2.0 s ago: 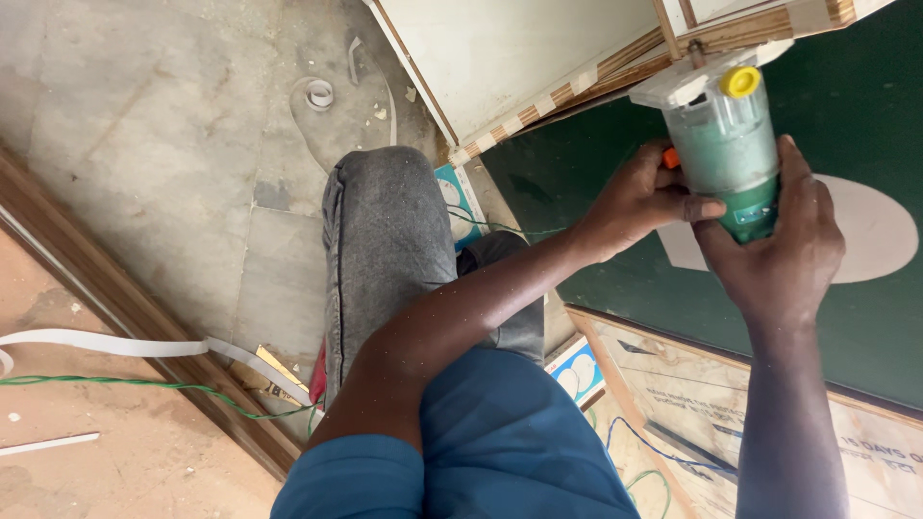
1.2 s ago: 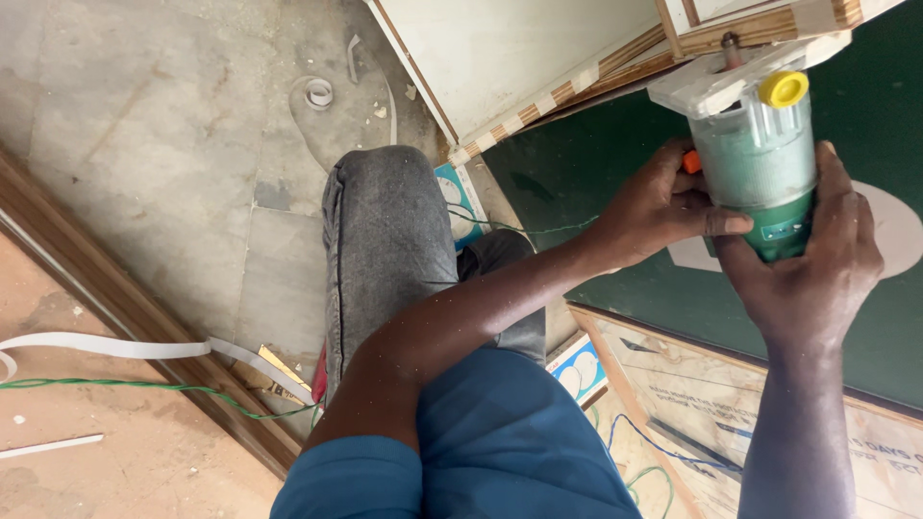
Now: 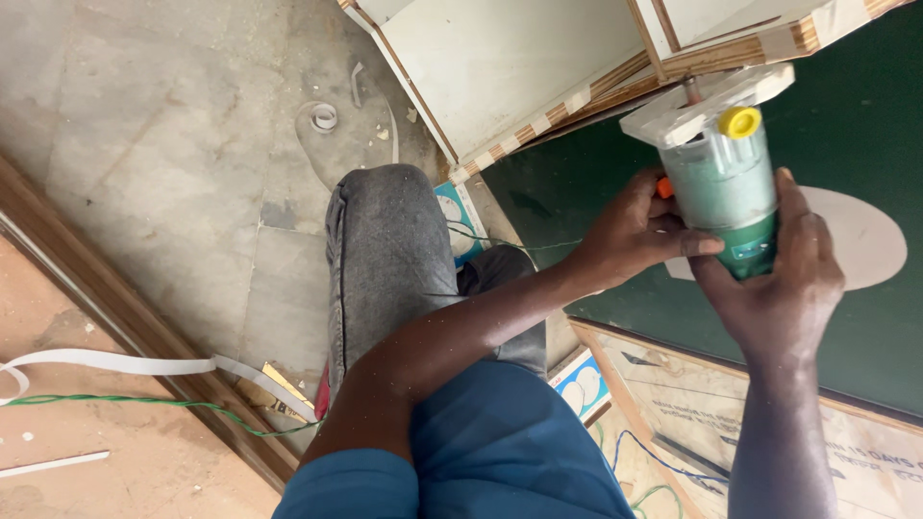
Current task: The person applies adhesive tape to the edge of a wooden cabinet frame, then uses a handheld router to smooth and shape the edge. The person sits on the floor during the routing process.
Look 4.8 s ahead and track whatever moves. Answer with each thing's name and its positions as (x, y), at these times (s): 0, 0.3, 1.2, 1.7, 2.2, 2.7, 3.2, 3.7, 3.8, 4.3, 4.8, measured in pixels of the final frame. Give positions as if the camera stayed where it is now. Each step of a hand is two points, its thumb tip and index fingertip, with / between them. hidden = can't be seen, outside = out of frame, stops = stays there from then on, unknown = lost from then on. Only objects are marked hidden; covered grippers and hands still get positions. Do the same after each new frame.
green handheld router with clear base: (724, 183) (753, 182) (739, 182) (758, 181) (735, 172) (711, 162) (683, 163) (704, 156) (714, 154) (743, 147) (693, 154)
left hand: (707, 246)/(695, 181) (742, 250)/(718, 179) (727, 244)/(714, 185) (747, 248)/(725, 179) (721, 235)/(714, 177) (699, 213)/(696, 167) (674, 210)/(666, 174) (696, 209)/(688, 169) (705, 209)/(696, 165) (730, 208)/(717, 158) (692, 204)/(677, 172)
right hand: (701, 237)/(786, 183) (721, 238)/(820, 182) (717, 238)/(809, 176) (734, 239)/(828, 181) (714, 226)/(805, 168) (701, 218)/(776, 161) (676, 222)/(740, 154) (698, 217)/(768, 148) (706, 215)/(780, 147) (729, 214)/(812, 148) (695, 218)/(757, 144)

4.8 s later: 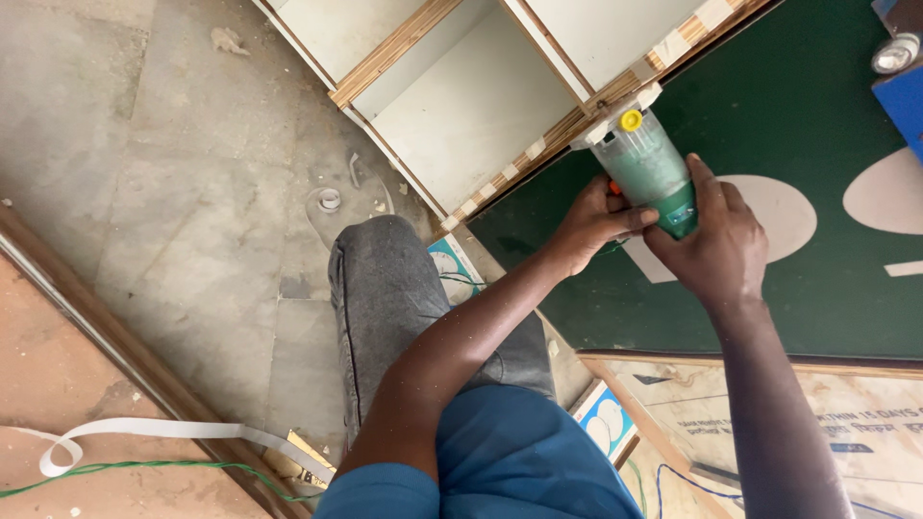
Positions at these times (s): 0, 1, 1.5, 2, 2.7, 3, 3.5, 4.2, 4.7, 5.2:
green handheld router with clear base: (646, 167) (585, 204) (577, 177) (558, 199) (566, 214) (622, 259) (617, 246) (698, 235) (702, 235) (689, 241)
left hand: (650, 213)/(639, 184) (594, 228)/(569, 182) (584, 186)/(562, 148) (567, 215)/(548, 174) (579, 240)/(561, 193) (630, 297)/(603, 228) (631, 287)/(598, 208) (580, 184)/(567, 173) (584, 113)/(570, 110) (576, 117)/(563, 105)
right hand: (653, 226)/(698, 154) (612, 321)/(631, 226) (615, 300)/(630, 221) (584, 326)/(616, 247) (587, 335)/(623, 244) (585, 299)/(655, 231) (587, 286)/(638, 234) (645, 268)/(711, 225) (646, 270)/(720, 225) (640, 274)/(709, 228)

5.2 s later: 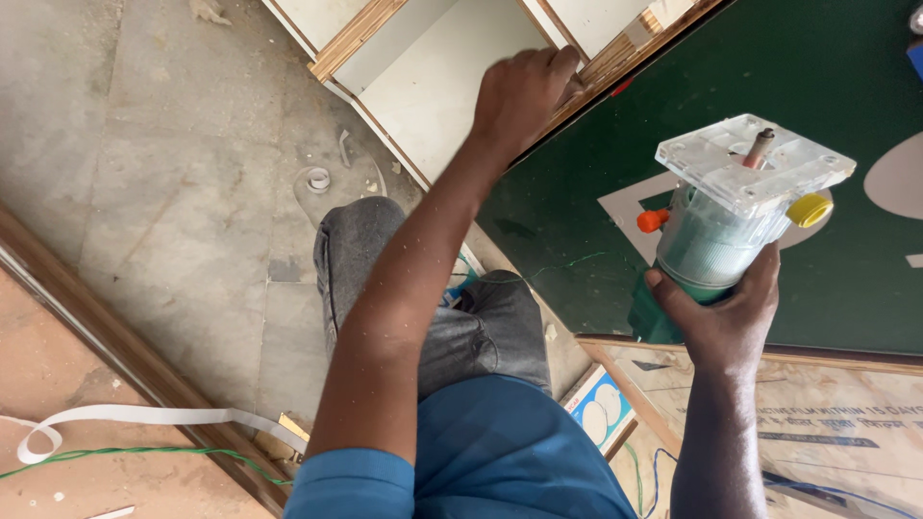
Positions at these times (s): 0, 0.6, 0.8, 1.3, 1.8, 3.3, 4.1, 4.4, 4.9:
green handheld router with clear base: (711, 236) (700, 238) (693, 240) (687, 240) (647, 229) (660, 188) (649, 182) (631, 231) (452, 217)
left hand: (581, 82)/(565, 68) (574, 77)/(576, 54) (574, 79)/(575, 52) (577, 72)/(570, 78) (578, 180)/(579, 169) (670, 231)/(654, 160) (658, 225)/(650, 162) (651, 277)/(628, 201) (499, 281)/(440, 185)
right hand: (651, 276)/(737, 219) (644, 277)/(725, 219) (640, 278)/(719, 222) (637, 279)/(713, 219) (630, 270)/(681, 190) (650, 234)/(715, 164) (642, 231)/(699, 162) (623, 266)/(674, 208) (483, 273)/(519, 215)

